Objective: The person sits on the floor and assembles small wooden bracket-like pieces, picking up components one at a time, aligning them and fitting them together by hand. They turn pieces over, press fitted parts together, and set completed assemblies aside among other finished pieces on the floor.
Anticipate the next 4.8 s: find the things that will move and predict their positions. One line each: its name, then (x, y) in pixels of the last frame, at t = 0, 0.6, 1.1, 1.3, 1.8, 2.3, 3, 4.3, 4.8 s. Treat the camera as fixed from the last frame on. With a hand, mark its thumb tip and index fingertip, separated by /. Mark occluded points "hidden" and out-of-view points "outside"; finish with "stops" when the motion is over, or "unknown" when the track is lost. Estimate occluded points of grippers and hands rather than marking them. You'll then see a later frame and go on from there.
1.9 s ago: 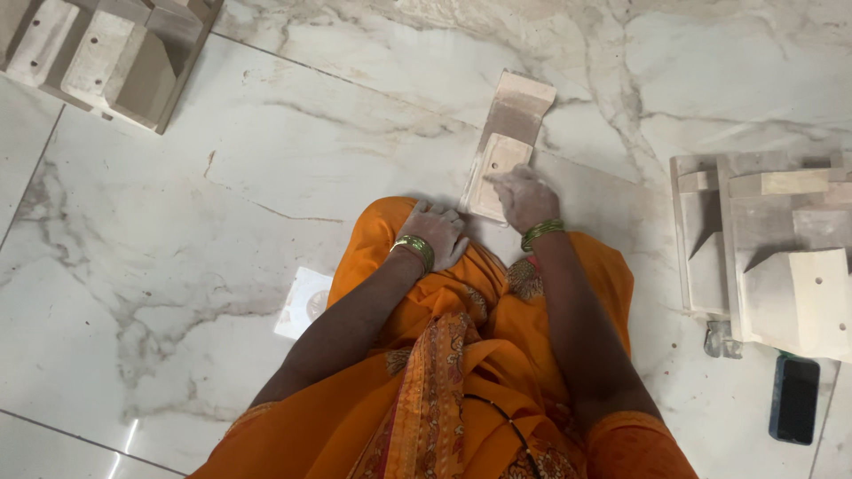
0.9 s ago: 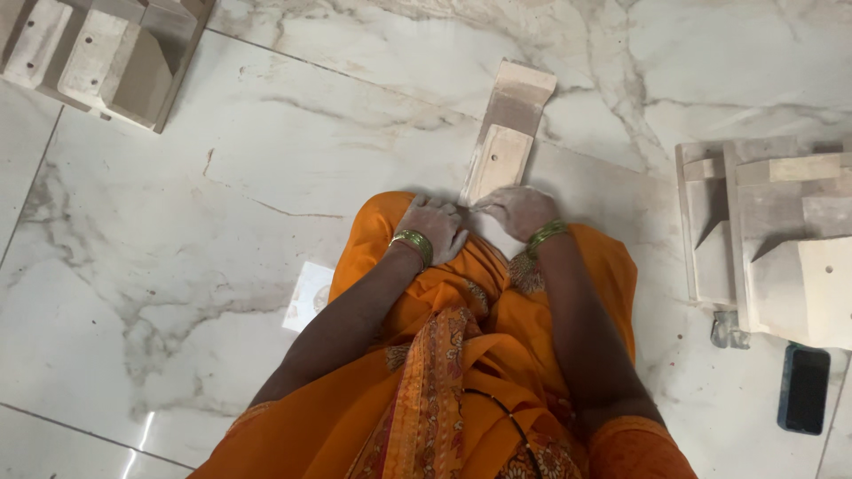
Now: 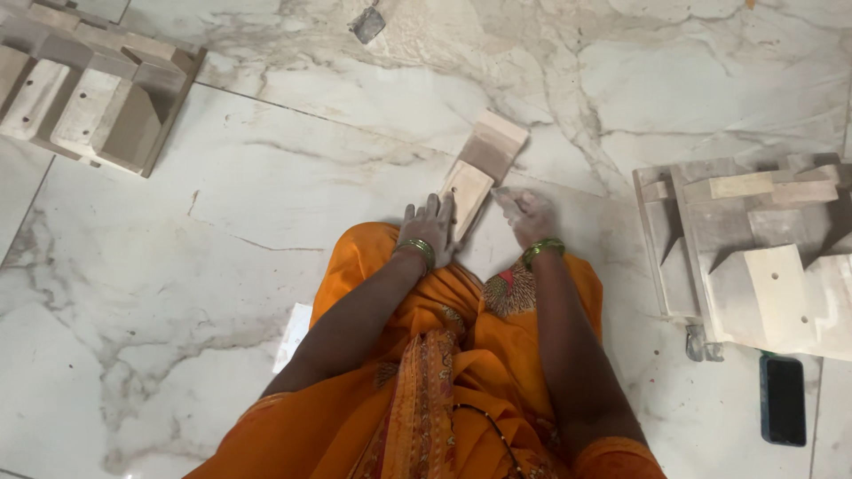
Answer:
wooden bracket with two-hole block: (481, 173) (486, 195) (484, 194) (484, 192) (480, 193) stops
left hand: (455, 249)/(446, 193) (431, 267)/(435, 237) (430, 257)/(429, 238) (430, 255)/(428, 238) (428, 255)/(426, 238) stops
right hand: (501, 197)/(503, 205) (458, 198)/(474, 200) (487, 181)/(513, 197) (442, 210)/(464, 215) (457, 204)/(480, 209) (472, 197)/(491, 208) (473, 226)/(475, 226) (458, 191)/(479, 207) (450, 210)/(477, 223)

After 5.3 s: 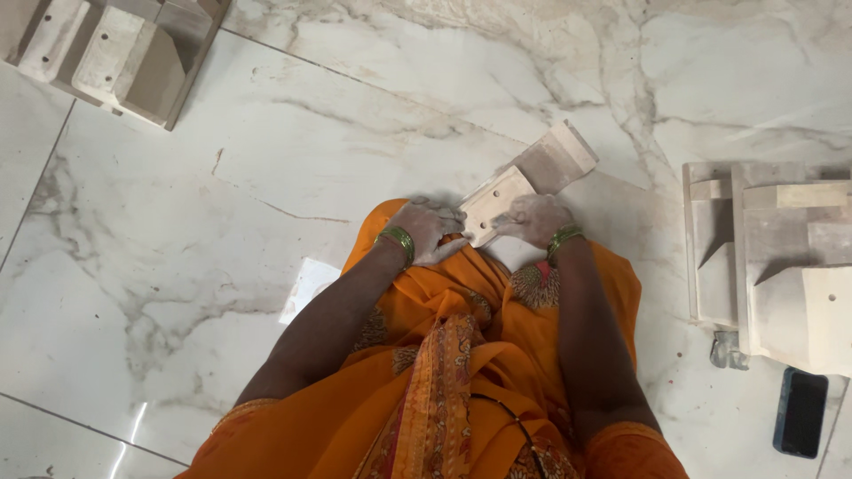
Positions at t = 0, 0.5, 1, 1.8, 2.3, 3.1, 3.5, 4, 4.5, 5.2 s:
wooden bracket with two-hole block: (524, 184) (524, 183) (524, 183) (525, 185) (537, 189) (502, 161) (503, 157) (495, 160) (467, 178) (464, 178)
small gray sandpaper piece: hidden hidden hidden hidden (601, 173) (609, 171) (599, 170) (574, 163) (539, 172) (537, 168)
left hand: (465, 244)/(461, 230) (467, 244)/(462, 229) (467, 242)/(462, 227) (466, 244)/(461, 228) (492, 245)/(491, 188) (431, 181)/(461, 135) (434, 178)/(469, 129) (452, 188)/(471, 125) (470, 205)/(470, 138) (451, 216)/(466, 137)
right hand: (504, 224)/(519, 223) (492, 206)/(513, 210) (504, 190)/(523, 203) (538, 191)/(540, 197) (592, 172)/(603, 190) (599, 172)/(611, 194) (589, 172)/(604, 193) (574, 177)/(580, 174) (534, 176)/(547, 188) (532, 172)/(534, 173)

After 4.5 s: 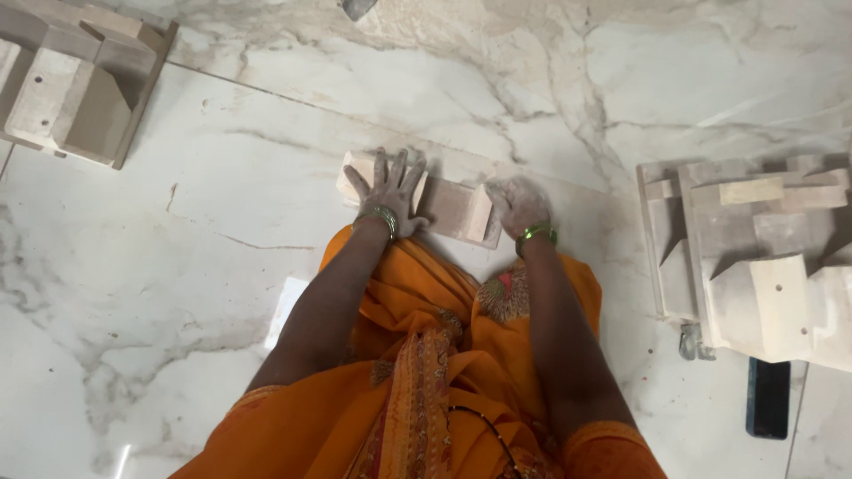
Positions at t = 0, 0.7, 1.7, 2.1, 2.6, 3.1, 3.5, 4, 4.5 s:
wooden bracket with two-hole block: (423, 200) (420, 200) (418, 201) (417, 201) (417, 201) (416, 201) (417, 201) (420, 200) (439, 175)
small gray sandpaper piece: (495, 188) (493, 184) hidden hidden hidden hidden hidden (487, 195) (514, 187)
left hand: (429, 226)/(422, 160) (411, 238)/(419, 159) (421, 223)/(417, 161) (420, 219)/(417, 160) (422, 216)/(417, 160) (421, 217)/(416, 160) (425, 216)/(412, 156) (370, 161)/(346, 161) (412, 146)/(391, 122)
right hand: (490, 192)/(505, 202) (489, 188)/(492, 188) (482, 216)/(498, 224) (481, 223)/(481, 224) (500, 209)/(510, 206) (502, 204)/(514, 206) (497, 224)/(510, 226) (485, 200)/(485, 190) (511, 192)/(508, 184)

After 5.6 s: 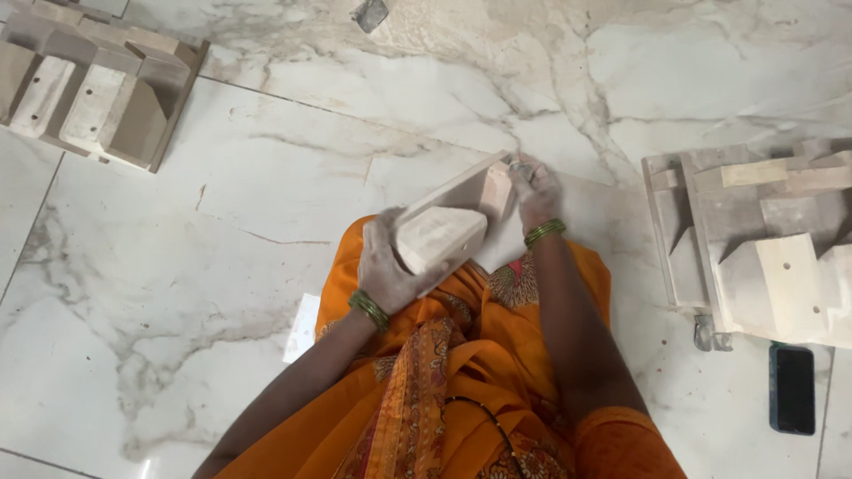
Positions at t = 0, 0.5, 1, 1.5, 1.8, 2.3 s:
wooden bracket with two-hole block: (450, 224) (435, 236) (446, 246) (444, 241) (440, 239) (452, 245)
small gray sandpaper piece: (516, 166) (487, 172) hidden hidden hidden hidden
left hand: (450, 265)/(397, 211) (429, 256)/(399, 240) (443, 326)/(417, 248) (428, 300)/(411, 245) (426, 299)/(407, 244) (430, 307)/(426, 256)
right hand: (518, 170)/(515, 164) (492, 182)/(506, 170) (476, 182)/(483, 173) (483, 191)/(491, 194) (480, 189)/(488, 184) (488, 197)/(493, 197)

